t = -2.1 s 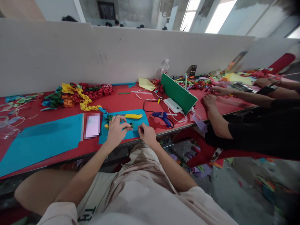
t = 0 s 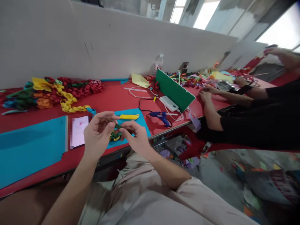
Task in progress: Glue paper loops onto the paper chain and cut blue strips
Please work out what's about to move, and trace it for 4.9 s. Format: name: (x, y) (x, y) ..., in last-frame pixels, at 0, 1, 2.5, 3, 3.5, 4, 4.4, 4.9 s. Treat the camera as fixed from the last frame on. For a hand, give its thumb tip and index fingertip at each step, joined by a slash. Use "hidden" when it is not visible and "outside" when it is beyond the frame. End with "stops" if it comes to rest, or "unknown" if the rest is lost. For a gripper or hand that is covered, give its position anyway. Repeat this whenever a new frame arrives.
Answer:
multicolored paper chain: (114, 134) (103, 122) (102, 127) (102, 127) (105, 121) (103, 124) stops
green paper strip: (120, 128) (129, 124) (135, 144) (134, 134) (142, 125) (141, 125) (144, 132) (142, 131)
left hand: (117, 122)/(116, 117) (120, 134)/(122, 137) (135, 143)/(134, 148) (132, 135)/(130, 138) (131, 131)/(128, 123) (134, 128)/(137, 122) (137, 131)/(142, 128) (138, 128)/(140, 126)
right hand: (120, 130)/(121, 129) (135, 116)/(131, 122) (133, 147)/(128, 140) (139, 135)/(137, 134) (147, 126)/(144, 124) (147, 126)/(145, 126) (144, 128)/(144, 131) (146, 123)/(143, 127)

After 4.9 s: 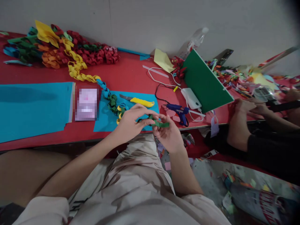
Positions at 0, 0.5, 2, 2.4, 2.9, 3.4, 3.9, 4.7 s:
multicolored paper chain: (114, 104) (114, 100) (118, 93) (121, 96) stops
green paper strip: (161, 124) (148, 109) (139, 109) (146, 116) (144, 116) stops
blue hot glue gun: (179, 111) (179, 111) (176, 110) (186, 133) (179, 131) stops
left hand: (157, 119)/(159, 117) (149, 106)/(140, 104) (142, 111)/(135, 105) (145, 120)/(143, 112) stops
right hand: (166, 116)/(158, 119) (154, 115)/(155, 113) (177, 113)/(177, 112) (182, 138)/(179, 127) (174, 135)/(171, 126) stops

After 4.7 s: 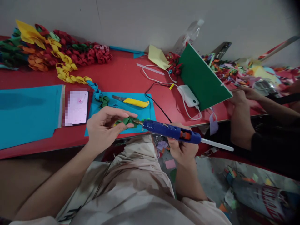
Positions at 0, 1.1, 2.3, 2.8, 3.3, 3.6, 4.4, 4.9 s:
green paper strip: (129, 121) (132, 120) (129, 113) (136, 120) (133, 120) (134, 120) (138, 119) (139, 121)
blue hot glue gun: (172, 132) (174, 132) (175, 110) stops
left hand: (133, 123)/(129, 117) (133, 124)/(130, 117) (130, 115)/(124, 110) (135, 121)/(130, 116) (129, 120)/(128, 112) (131, 120)/(135, 117) (133, 120)/(137, 117) (137, 125)/(134, 122)
right hand: (166, 138)/(164, 129) (167, 138)/(165, 129) (176, 115)/(181, 112) (141, 123)/(144, 123) (139, 123)/(138, 124) (140, 123)/(137, 124) (142, 121)/(141, 123) (143, 122)/(142, 123)

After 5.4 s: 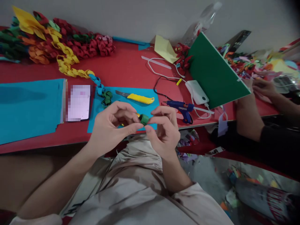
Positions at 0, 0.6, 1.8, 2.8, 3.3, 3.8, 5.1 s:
multicolored paper chain: (107, 97) (103, 100) (99, 84) (103, 89) (101, 87) (103, 83) (107, 88)
green paper strip: (144, 119) (147, 122) (121, 98) (118, 102) (136, 91) (135, 94) (139, 96)
left hand: (144, 126)/(135, 114) (141, 127)/(149, 121) (119, 103)/(123, 95) (117, 106)/(119, 98) (137, 96)/(140, 84) (138, 101)/(139, 92) (140, 106)/(143, 97)
right hand: (146, 125)/(147, 124) (143, 126)/(146, 130) (113, 97)/(125, 104) (111, 102)/(121, 107) (129, 86)/(142, 97) (129, 93)/(141, 101) (134, 96)/(144, 104)

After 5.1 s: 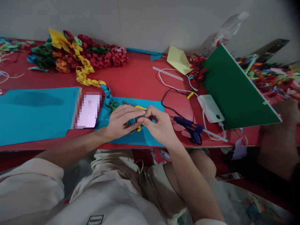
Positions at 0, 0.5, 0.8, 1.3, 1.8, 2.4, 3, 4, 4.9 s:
multicolored paper chain: (112, 106) (118, 119) (123, 120) (123, 122) (130, 99) (127, 102) (120, 72) (126, 75) (134, 73)
green paper strip: (142, 115) (152, 116) (162, 116) (162, 114) (196, 98) (205, 68) hidden (180, 63) (221, 61)
left hand: (143, 123)/(147, 115) (101, 105)/(82, 91) (103, 101)/(88, 87) (130, 122)/(132, 98) (125, 101)/(126, 84) (121, 96)/(122, 91) (115, 84)/(120, 78) (130, 82)/(131, 69) (129, 78)/(128, 73)
right hand: (136, 118)/(147, 124) (148, 118)/(159, 123) (161, 119)/(166, 123) (158, 115)/(165, 120) (198, 105)/(188, 108) (208, 56)/(199, 82) (138, 98)/(139, 100) (167, 47)/(164, 53) (206, 47)/(206, 55)

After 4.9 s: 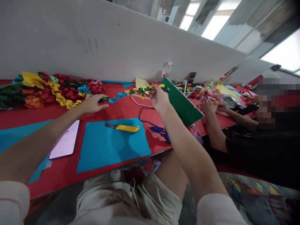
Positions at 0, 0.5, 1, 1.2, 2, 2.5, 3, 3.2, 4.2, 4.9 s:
multicolored paper chain: (112, 100) (111, 106) (114, 107) (125, 114) (129, 102) (129, 101) (123, 113) (119, 109) (108, 94) (110, 94)
green paper strip: (164, 89) (162, 81) (164, 83) (158, 81) (168, 87) (167, 88) (171, 84) (170, 82) hidden hidden
right hand: (154, 82)/(156, 86) (156, 79)/(157, 83) (158, 78)/(161, 86) (149, 81)/(149, 88) (161, 80)/(158, 89) (161, 81)/(157, 90) (165, 77)/(161, 86) (160, 77)/(161, 82) (137, 106)/(138, 106) (131, 134)/(124, 136)

